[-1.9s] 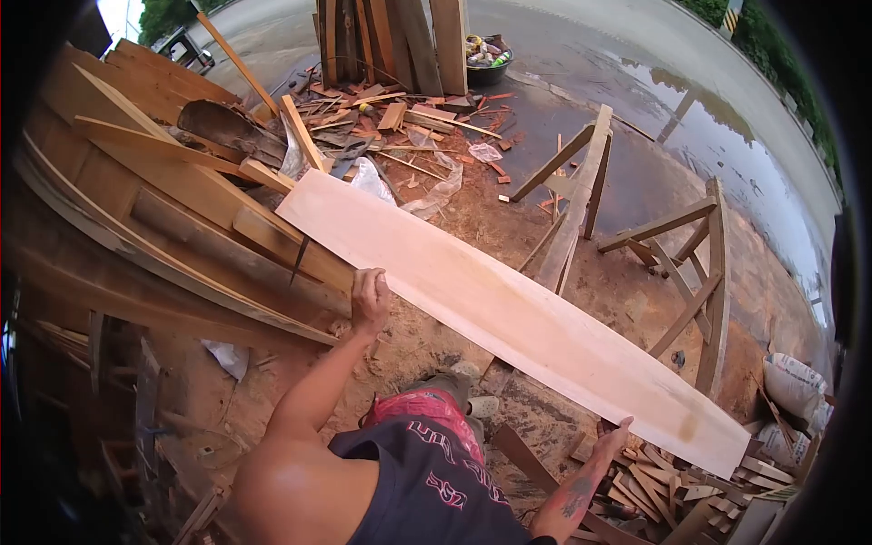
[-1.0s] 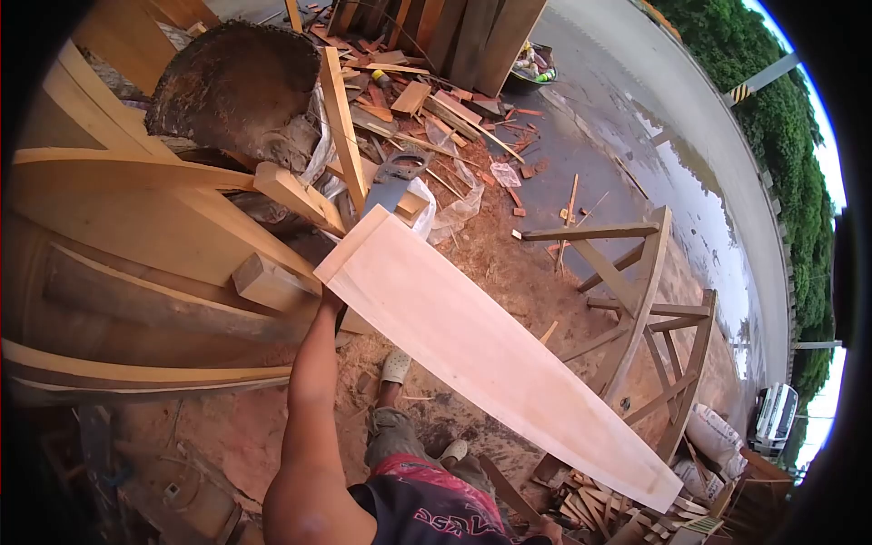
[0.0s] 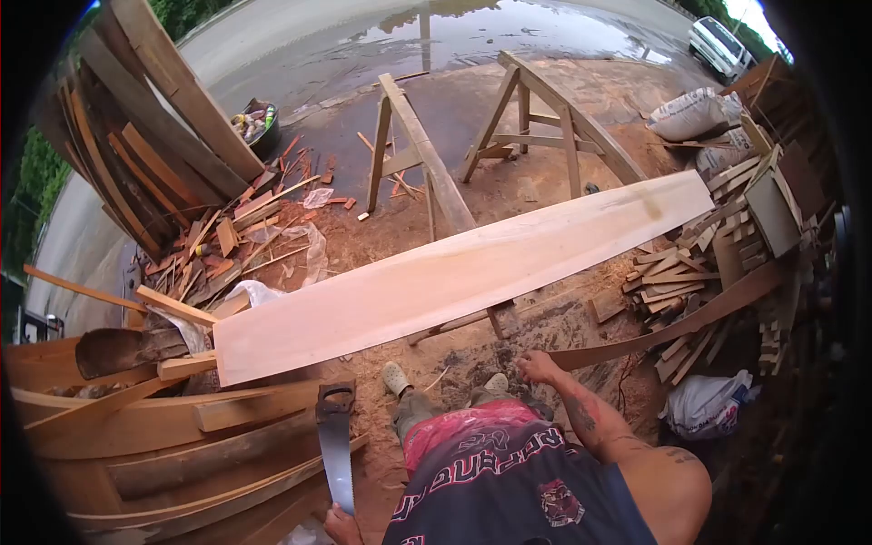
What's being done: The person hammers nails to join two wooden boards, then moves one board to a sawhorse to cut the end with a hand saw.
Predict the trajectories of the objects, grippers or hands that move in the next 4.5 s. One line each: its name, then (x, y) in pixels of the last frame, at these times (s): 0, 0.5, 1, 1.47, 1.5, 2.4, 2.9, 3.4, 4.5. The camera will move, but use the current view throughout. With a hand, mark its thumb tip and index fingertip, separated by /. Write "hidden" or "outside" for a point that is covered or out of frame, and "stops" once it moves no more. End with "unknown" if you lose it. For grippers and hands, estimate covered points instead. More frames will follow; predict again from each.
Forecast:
long pale wooden board: (456, 278) (456, 278) (456, 278) (456, 278) (456, 278) (625, 215) (626, 212) (646, 204) (666, 194)
hand saw with wooden handle: (335, 450) (515, 383) (696, 281) (761, 222) (768, 219) (770, 180) (744, 161) (730, 169) (734, 195)
left hand: (332, 501)/(336, 511) (467, 388)/(449, 390) (634, 241)/(626, 235) (675, 94)/(666, 91) (666, 100)/(659, 100) (617, 176)/(600, 194) (618, 178)/(602, 190) (675, 172)/(664, 169) (680, 166)/(668, 173)
right hand: (517, 360)/(520, 368) (611, 356)/(616, 351) (701, 321)/(696, 311) (787, 300)/(783, 301) (790, 294)/(785, 294) (794, 230)/(786, 235) (773, 218)/(769, 229) (742, 210)/(742, 217) (748, 228)/(751, 233)

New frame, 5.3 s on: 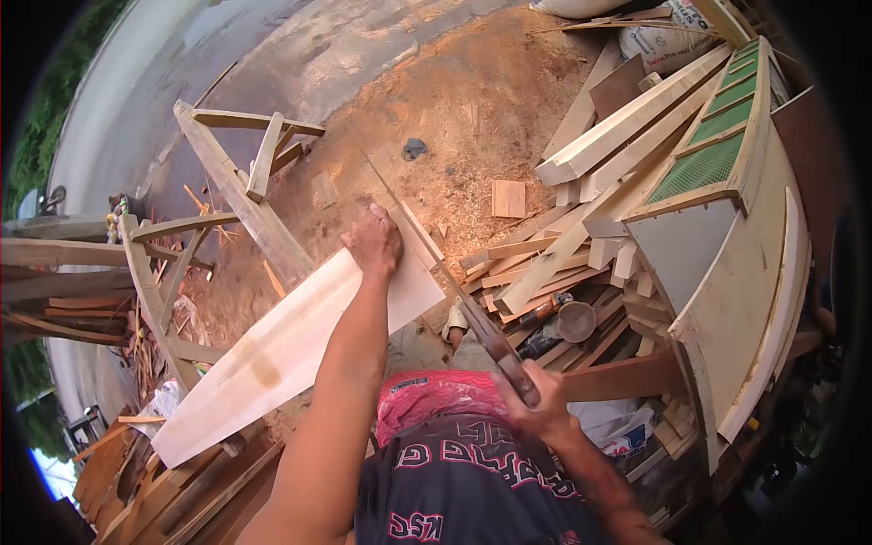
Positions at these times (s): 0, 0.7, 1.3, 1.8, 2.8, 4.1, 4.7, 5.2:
hand saw with wooden handle: (456, 293) (483, 328) (505, 357) (402, 213) (513, 384) (406, 227) (380, 182) (494, 368)

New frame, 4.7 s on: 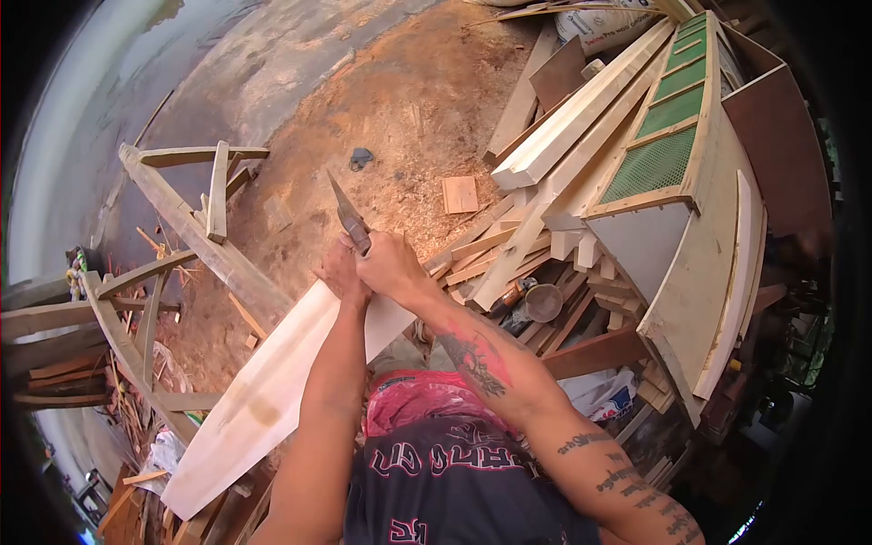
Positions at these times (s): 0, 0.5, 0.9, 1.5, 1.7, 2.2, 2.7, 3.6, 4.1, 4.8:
long pale wooden board: (279, 381) (278, 378) (278, 381) (275, 378) (280, 381) (276, 372) (278, 377) (280, 369) (280, 368) (282, 362)
hand saw with wooden handle: (347, 215) (490, 378) (392, 266) (346, 213) (402, 272) (360, 225) (503, 397) (452, 322) (467, 334) (452, 325)
right hand: (369, 255)/(381, 260) (547, 468)/(563, 467) (426, 322)/(439, 321) (374, 262)/(384, 264) (445, 338)/(456, 338) (398, 289)/(409, 292) (574, 497)/(582, 492) (505, 398)/(511, 390) (510, 423)/(526, 421) (496, 397)/(509, 397)

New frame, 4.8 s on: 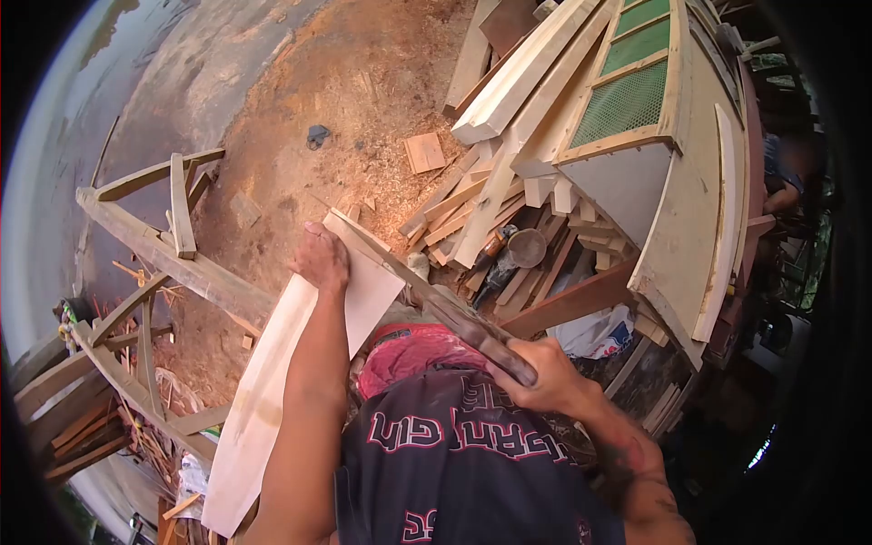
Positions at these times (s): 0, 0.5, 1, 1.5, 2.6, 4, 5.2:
long pale wooden board: (275, 365) (276, 374) (278, 372) (273, 367) (276, 368) (268, 374) (258, 418)
hand saw with wooden handle: (433, 300) (342, 219) (481, 338) (451, 303) (489, 340) (531, 337) (305, 364)
left hand: (316, 224)/(323, 236) (315, 219)/(319, 225) (314, 224)/(318, 231) (316, 228)/(322, 238) (317, 223)/(323, 231) (316, 221)/(318, 235) (315, 517)/(326, 499)
right hand: (490, 367)/(504, 364) (367, 265)/(378, 260) (545, 419)/(559, 412) (512, 382)/(527, 378) (571, 437)/(584, 426) (552, 386)/(559, 382) (409, 399)/(424, 404)

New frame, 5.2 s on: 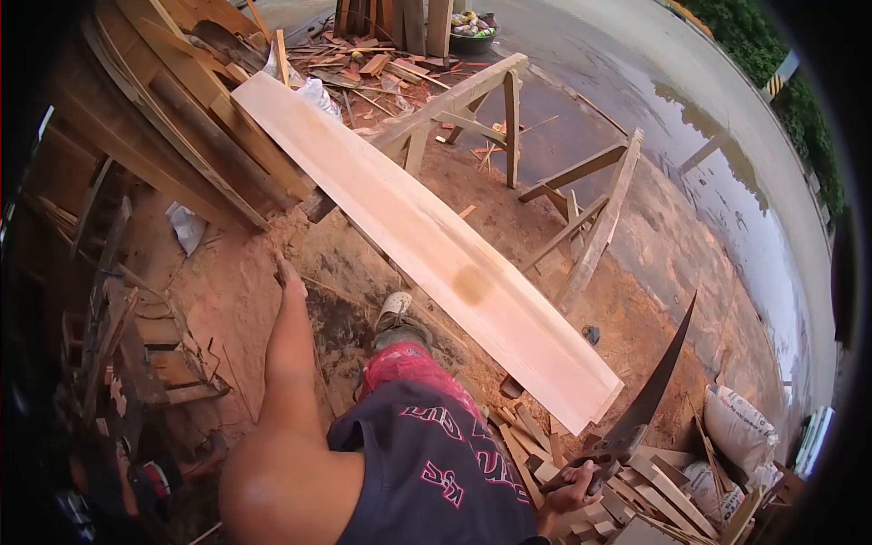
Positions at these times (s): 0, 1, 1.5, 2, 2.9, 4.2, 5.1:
long pale wooden board: (425, 243) (371, 198) (309, 170) (333, 120) outside (425, 243) (407, 231)
hand saw with wooden handle: (647, 402) (437, 189) (398, 234) (444, 233) (566, 237) (546, 439) (567, 262)
left hand: (273, 248)/(282, 269) (294, 150)/(315, 167) (264, 169)/(287, 170) unknown
right hand: (592, 463)/(582, 473) (429, 190)/(444, 197) (391, 261)/(407, 256) unknown

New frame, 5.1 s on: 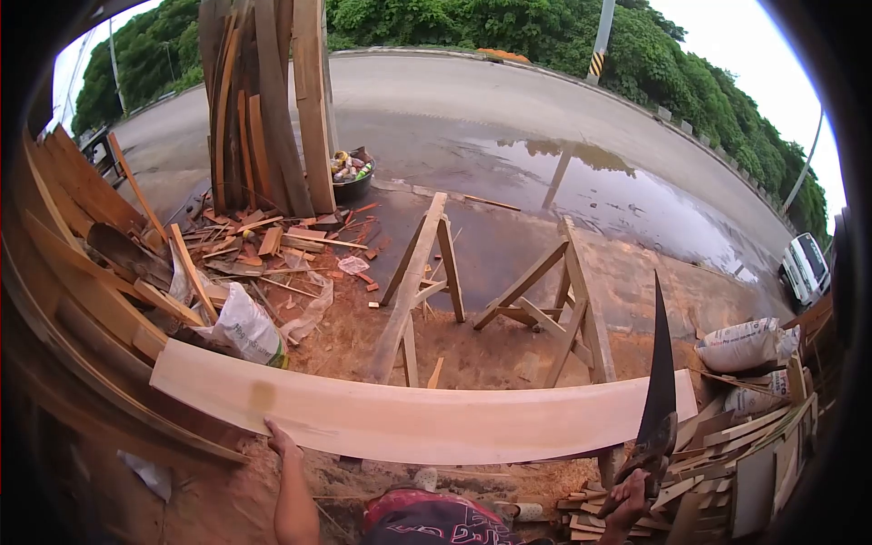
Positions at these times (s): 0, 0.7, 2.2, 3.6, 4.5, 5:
long pale wooden board: (429, 425) (463, 418) (608, 423) (622, 421) stops
hand saw with wooden handle: (659, 395) (693, 443) (726, 419) (700, 467) (690, 400) (714, 461)
left hand: (266, 415)/(279, 423) (381, 376)/(364, 367) (667, 403)/(660, 397) (673, 397)/(657, 402) (667, 392)/(653, 406) (665, 393)/(651, 407)
right hand: (645, 472)/(634, 487) (667, 514)/(658, 521) (728, 470)/(727, 476) (713, 512)/(716, 514) (692, 426)/(691, 432) (739, 492)/(744, 493)

